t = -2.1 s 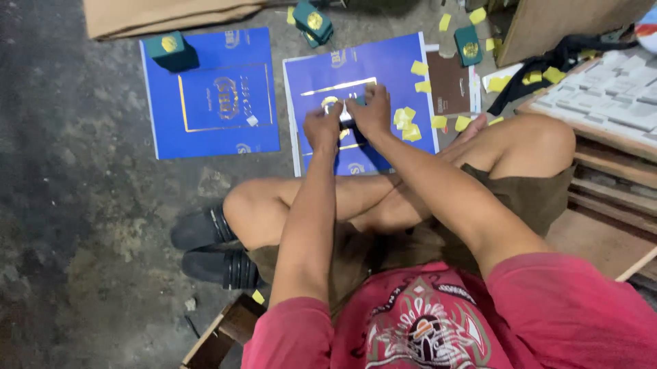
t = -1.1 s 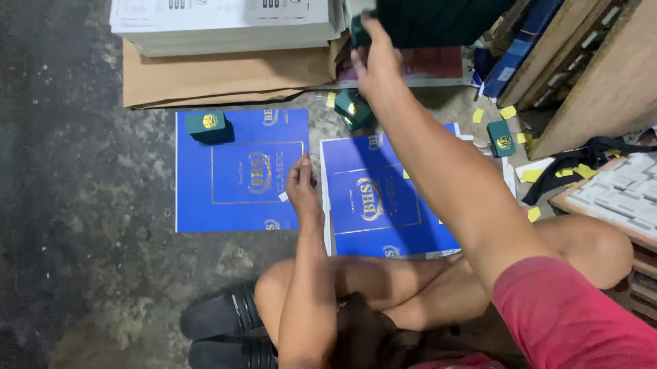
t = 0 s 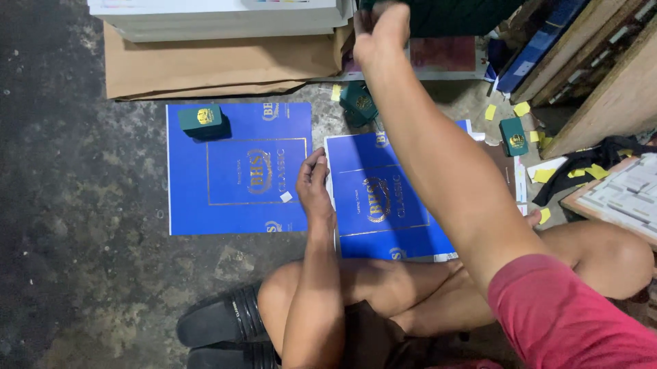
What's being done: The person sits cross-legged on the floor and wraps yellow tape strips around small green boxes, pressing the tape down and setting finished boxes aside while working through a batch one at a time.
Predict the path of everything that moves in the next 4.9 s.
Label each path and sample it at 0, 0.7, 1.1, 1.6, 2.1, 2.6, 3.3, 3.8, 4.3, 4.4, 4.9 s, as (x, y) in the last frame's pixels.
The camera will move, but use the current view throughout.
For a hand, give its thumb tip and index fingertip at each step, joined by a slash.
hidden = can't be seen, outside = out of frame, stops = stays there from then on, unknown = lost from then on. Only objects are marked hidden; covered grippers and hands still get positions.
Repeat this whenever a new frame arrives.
small yellow tape scrap: (543, 175) (543, 175) (543, 175) (530, 161) (574, 144) (634, 128) (617, 134) stops
left hand: (324, 162)/(324, 150) (323, 168)/(322, 157) (325, 170)/(324, 159) (340, 177)/(336, 170) (339, 179)/(336, 171) (336, 179)/(333, 171) (327, 177)/(326, 174) (349, 186)/(341, 180) (353, 182)/(346, 177) (367, 196)/(363, 188) (381, 207)/(377, 200)
right hand: (384, 6)/(381, 7) (477, 87)/(466, 86) (574, 171)/(568, 163) (542, 170)/(545, 154) (578, 155)/(569, 144) (641, 116)/(643, 123) (527, 146)/(516, 135) unknown

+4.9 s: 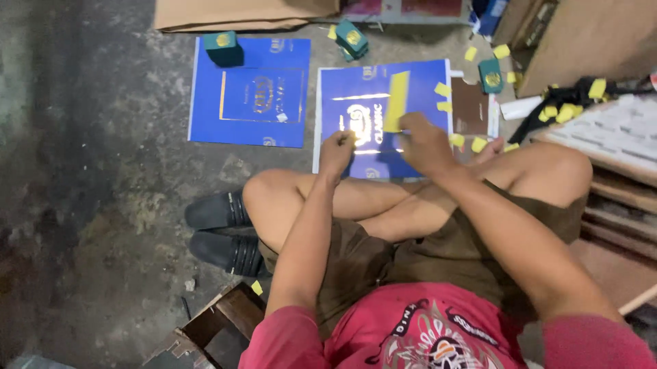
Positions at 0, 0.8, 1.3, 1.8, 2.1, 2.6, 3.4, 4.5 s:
stack of small green boxes: (222, 47) (222, 47) (222, 47) (209, 57) (209, 54) (203, 56) (212, 82) (327, 88)
long yellow tape strip: (396, 101) (362, 125) (354, 137) stops
left hand: (353, 139)/(353, 136) (371, 165)/(368, 155) (224, 87)/(231, 96) (195, 49)/(204, 63) (203, 58)/(203, 69) (198, 59)/(198, 64) (223, 105)/(205, 73) (342, 113)/(325, 90)
right hand: (405, 136)/(401, 125) (407, 156)/(403, 136) (323, 72)/(329, 71) (207, 45)/(213, 53) (212, 53)/(216, 60) (211, 52)/(212, 56) (233, 94)/(203, 63) (337, 105)/(307, 60)

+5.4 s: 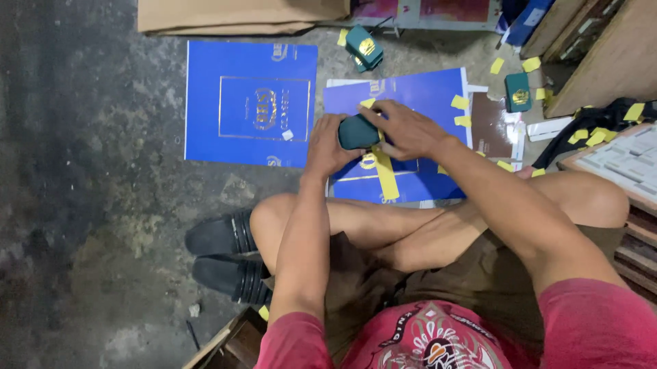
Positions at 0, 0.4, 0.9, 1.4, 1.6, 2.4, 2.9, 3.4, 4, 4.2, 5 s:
stack of small green boxes: (357, 132) (363, 133) (362, 131) (370, 128) (381, 133) (381, 138) (383, 140) (381, 141) (382, 140) (388, 139) (388, 139)
left hand: (364, 156)/(351, 119) (361, 156)/(352, 124) (369, 149)/(354, 118) (374, 147)/(357, 125) (372, 140)/(359, 134) (370, 137)/(352, 134) (374, 162)/(371, 123) (370, 158)/(369, 128) (373, 158)/(368, 126) (364, 155)/(348, 128) (383, 173)/(378, 160)
right hand: (381, 143)/(362, 104) (379, 151)/(362, 112) (370, 149)/(351, 107) (378, 134)/(380, 109) (389, 131)/(392, 125) (395, 126)/(402, 121) (403, 155)/(393, 132) (401, 147)/(391, 133) (402, 151)/(393, 132) (411, 145)/(411, 122) (401, 178)/(398, 166)

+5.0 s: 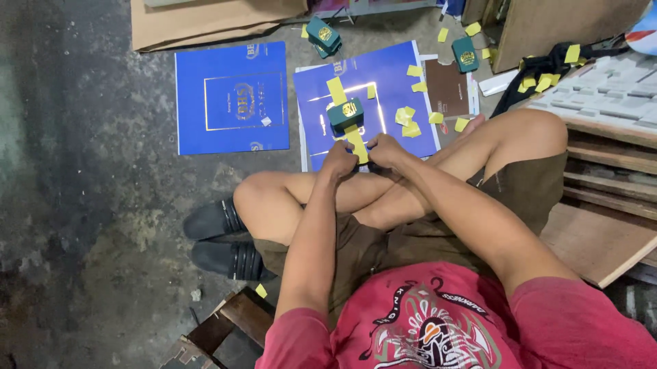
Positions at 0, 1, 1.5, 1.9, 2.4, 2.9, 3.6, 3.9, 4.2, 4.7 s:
long yellow tape strip: (351, 131) (340, 101) stops
left hand: (355, 157)/(350, 147) (346, 141)/(348, 140) stops
right hand: (370, 158)/(368, 148) (356, 139)/(355, 133) (354, 142)/(351, 136) (355, 141)/(352, 137) (355, 142)/(352, 138) (358, 142)/(354, 138) (357, 146)/(354, 141) (356, 146)/(354, 143) (355, 145)/(353, 142) (360, 145)/(364, 130)

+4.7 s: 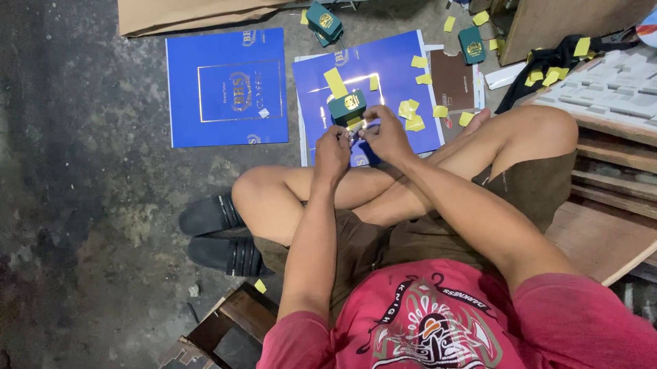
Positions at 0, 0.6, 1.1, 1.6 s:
right hand: (360, 135)/(364, 119) (357, 140)/(356, 138) stops

